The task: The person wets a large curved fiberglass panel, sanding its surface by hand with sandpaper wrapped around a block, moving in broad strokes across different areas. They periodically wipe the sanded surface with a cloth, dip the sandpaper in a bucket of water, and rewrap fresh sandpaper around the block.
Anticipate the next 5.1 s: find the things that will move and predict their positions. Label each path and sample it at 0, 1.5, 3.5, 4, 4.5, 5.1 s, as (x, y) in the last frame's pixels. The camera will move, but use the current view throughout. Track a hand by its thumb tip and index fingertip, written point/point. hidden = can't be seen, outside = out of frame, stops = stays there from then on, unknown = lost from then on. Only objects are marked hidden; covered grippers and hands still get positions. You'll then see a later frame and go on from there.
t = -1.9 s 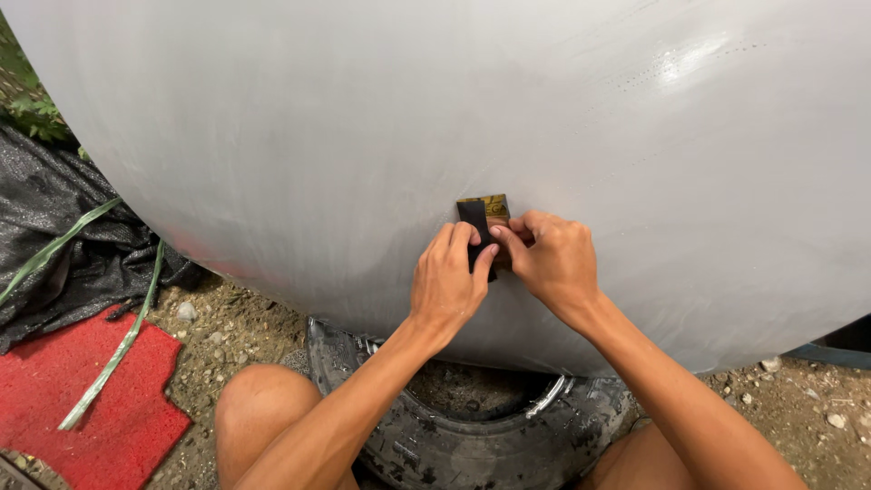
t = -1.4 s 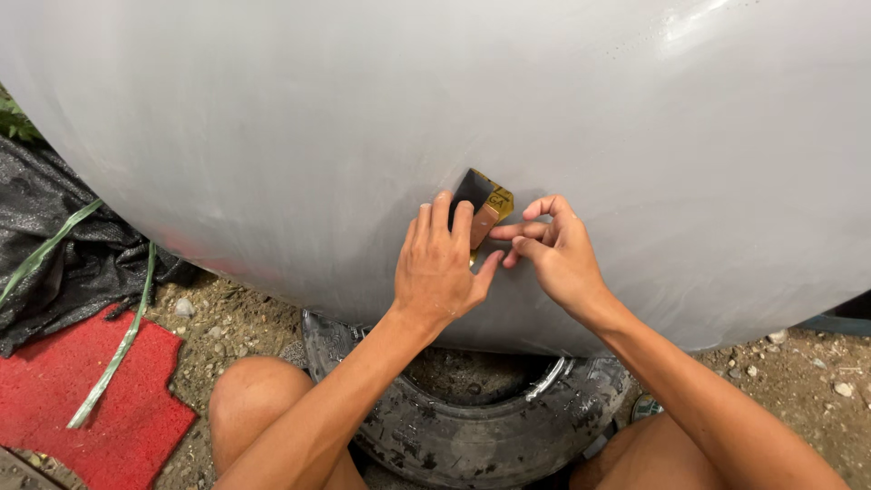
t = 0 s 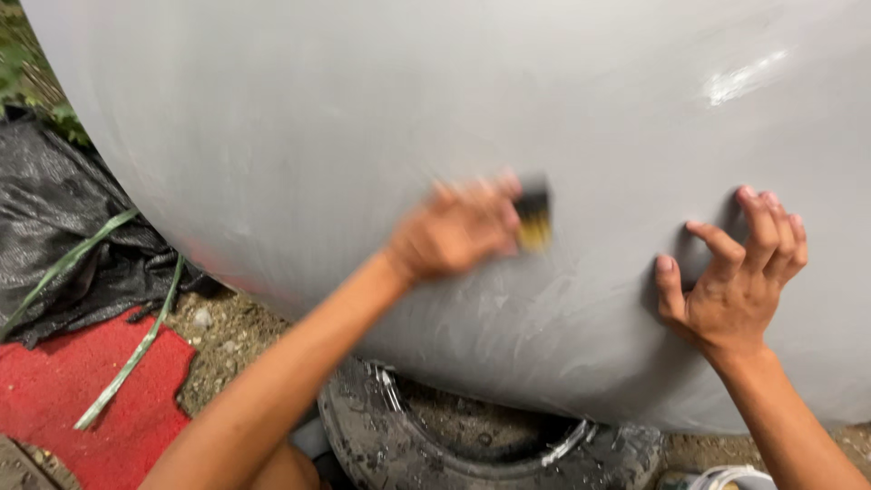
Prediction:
sanding block wrapped in black and yellow sandpaper: (521, 215) (561, 288) (454, 210) (533, 308) (535, 127) (292, 19)
left hand: (508, 227)/(507, 214) (558, 290)/(556, 286) (438, 212)/(434, 206) (527, 279)/(529, 279) (518, 171)/(518, 149) outside/(300, 10)
right hand: (662, 258)/(696, 225) (665, 245)/(702, 216) (662, 242)/(696, 208) (667, 241)/(701, 210) (670, 241)/(701, 209) (678, 244)/(690, 212)

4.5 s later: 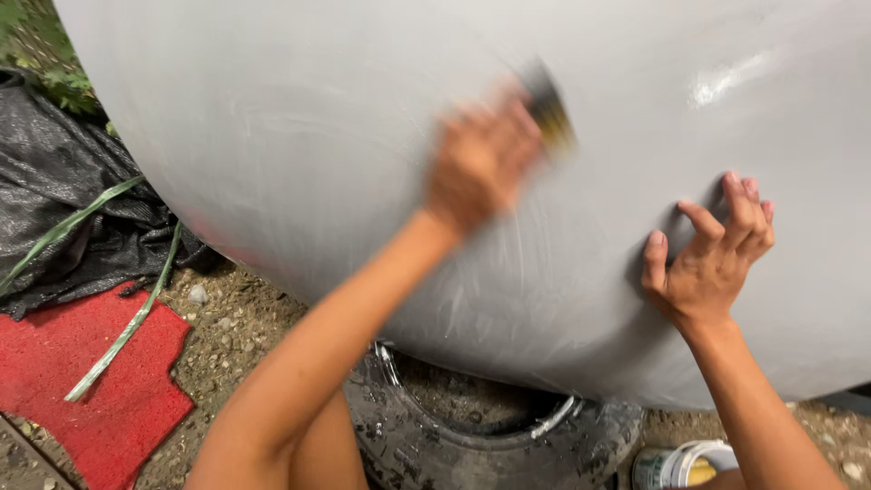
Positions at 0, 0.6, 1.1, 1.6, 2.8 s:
sanding block wrapped in black and yellow sandpaper: (538, 116) outside (455, 330) outside (422, 254)
left hand: (519, 158)/(520, 137) outside (430, 339)/(448, 336) (542, 6)/outside (404, 243)/(426, 241)

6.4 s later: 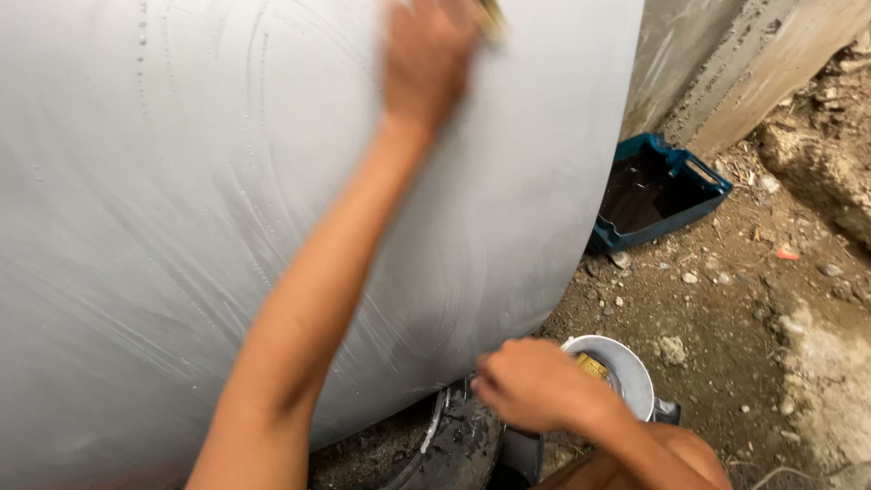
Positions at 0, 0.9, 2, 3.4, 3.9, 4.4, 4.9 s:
sanding block wrapped in black and yellow sandpaper: (485, 19) outside hidden (87, 405) (252, 423) (306, 261) (105, 343)
left hand: (487, 70)/(486, 53) (508, 17)/outside (538, 316)/(545, 302) (98, 389)/(97, 403) (265, 417)/(226, 440) (314, 274)/(298, 262) (123, 353)/(104, 339)
right hand: (485, 381)/(505, 383) (563, 254)/(563, 273) (569, 224)/(568, 245) (471, 201)/(478, 219) (433, 188)/(448, 201) (441, 186)/(453, 199) (429, 207)/(445, 217)

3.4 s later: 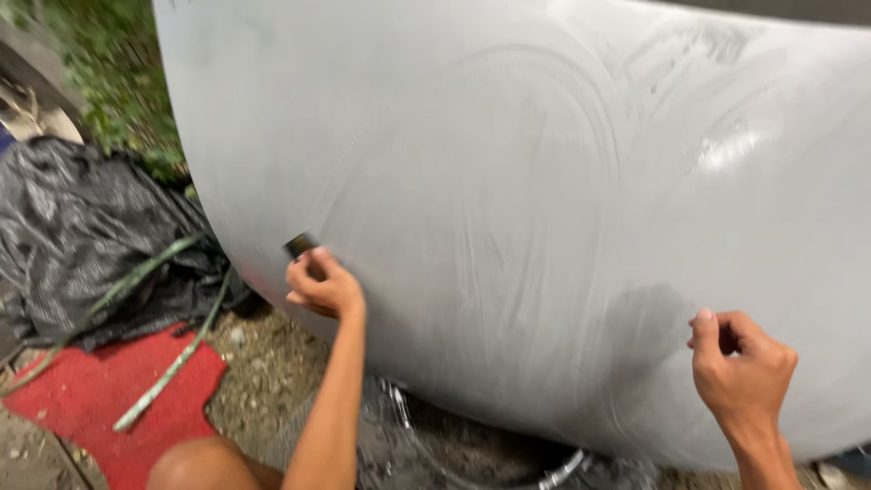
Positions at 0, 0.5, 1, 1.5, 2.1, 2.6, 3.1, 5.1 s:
sanding block wrapped in black and yellow sandpaper: (305, 255) (375, 347) (519, 262) (348, 223) (559, 104) (258, 283) (656, 119) (195, 117)
left hand: (318, 249)/(309, 258) (386, 350)/(353, 345) (516, 275)/(513, 259) (350, 237)/(351, 221) (554, 137)/(553, 108) (265, 262)/(270, 276) (633, 140)/(652, 111) (211, 114)/(204, 121)
right hand: (706, 311)/(697, 330) (664, 275)/(666, 293) (670, 277)/(671, 295) (649, 288)/(656, 305) (676, 289)/(681, 310) (679, 287)/(686, 306) (690, 294)/(697, 311) (703, 310)/(780, 292)

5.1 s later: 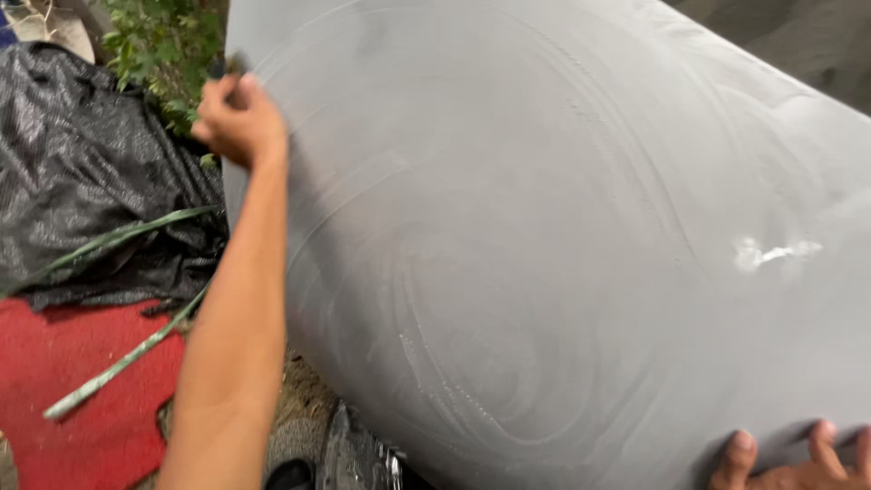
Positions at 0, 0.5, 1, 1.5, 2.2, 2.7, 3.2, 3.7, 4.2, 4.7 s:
sanding block wrapped in black and yellow sandpaper: (231, 79) (757, 287) (401, 265) (417, 291) (378, 243) (361, 254) (346, 263) (414, 287) (401, 278) (405, 271)
gray wet cloth: hidden hidden outside outside outside outside outside outside (735, 130) (782, 152)
left hand: (250, 81)/(240, 86) (713, 312)/(736, 286) (398, 291)/(416, 282) (405, 307)/(423, 294) (378, 266)/(374, 248) unknown
right hand: (744, 445)/(838, 452) (710, 409)/(751, 403) outside outside outside outside outside outside outside/(693, 24) (761, 169)/(794, 117)

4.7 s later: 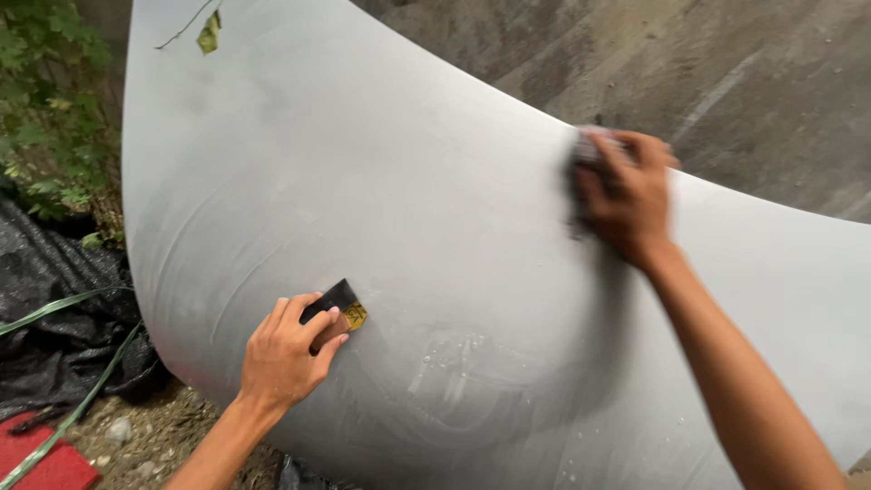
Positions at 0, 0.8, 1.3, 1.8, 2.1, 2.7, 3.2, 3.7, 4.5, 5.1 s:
sanding block wrapped in black and yellow sandpaper: (332, 313) (356, 340) (355, 355) (374, 360) (375, 352) (341, 331) (339, 317) (333, 306) (324, 280) (335, 282)
gray wet cloth: (596, 166) (461, 18) (361, 48) (270, 76) (240, 115) (303, 53) (405, 134) (494, 169) (737, 263) (805, 369)
left hand: (340, 337)/(329, 317) (367, 372)/(353, 352) (362, 398)/(355, 373) (378, 389)/(374, 375) (381, 377)/(376, 370) (354, 356)/(339, 341) (353, 340)/(337, 324) (348, 325)/(329, 304) (341, 301)/(325, 281) (349, 305)/(333, 281)
right hand: (588, 180)/(596, 142) (460, 17)/(466, 13) unknown

